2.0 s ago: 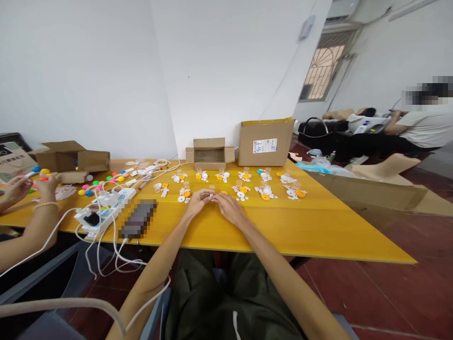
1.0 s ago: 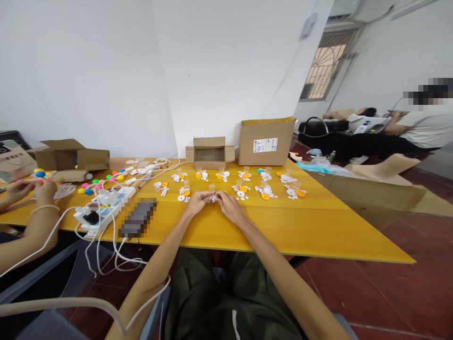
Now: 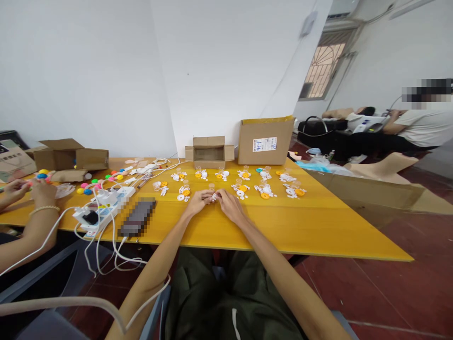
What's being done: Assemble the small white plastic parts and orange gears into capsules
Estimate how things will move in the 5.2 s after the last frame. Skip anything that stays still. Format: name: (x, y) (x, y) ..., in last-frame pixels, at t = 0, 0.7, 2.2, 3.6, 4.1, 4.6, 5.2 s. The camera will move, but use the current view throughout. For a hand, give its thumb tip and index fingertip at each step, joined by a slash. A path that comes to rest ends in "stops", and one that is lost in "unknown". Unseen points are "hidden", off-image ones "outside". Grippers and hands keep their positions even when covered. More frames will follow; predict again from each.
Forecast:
small white plastic disc: hidden hidden hidden hidden hidden (215, 197) (224, 191)

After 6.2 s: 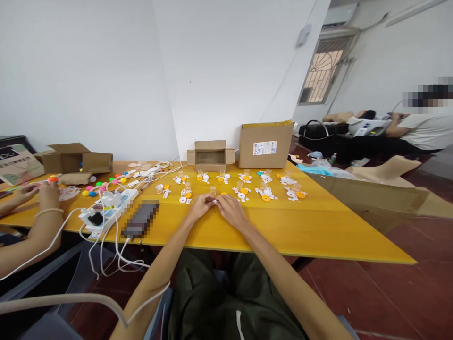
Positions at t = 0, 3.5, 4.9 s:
right hand: (215, 202)/(214, 206) (257, 208)/(259, 194) (223, 188)/(222, 189)

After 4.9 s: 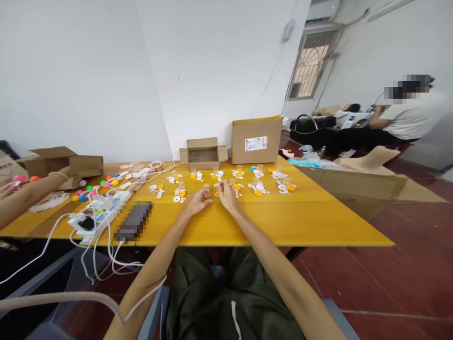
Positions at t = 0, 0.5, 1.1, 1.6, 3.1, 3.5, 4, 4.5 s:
right hand: (217, 185)/(216, 186) (214, 189)/(215, 190) (211, 193)/(206, 192) (209, 193)/(206, 194) stops

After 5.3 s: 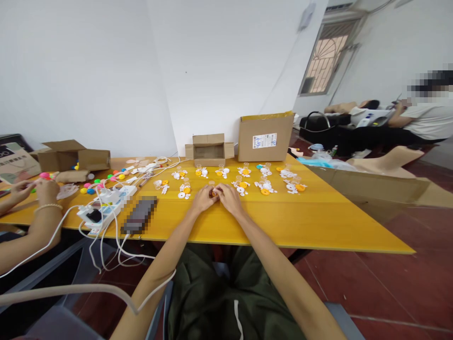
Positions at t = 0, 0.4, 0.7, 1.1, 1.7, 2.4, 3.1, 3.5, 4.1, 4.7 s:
right hand: (214, 190)/(212, 193) (217, 184)/(211, 184) (215, 188)/(204, 183) (215, 191)/(211, 187) (218, 186)/(219, 183) (216, 189)/(219, 184) (214, 190)/(216, 187) (214, 192)/(217, 189) (214, 193)/(216, 190) (215, 188)/(218, 196)

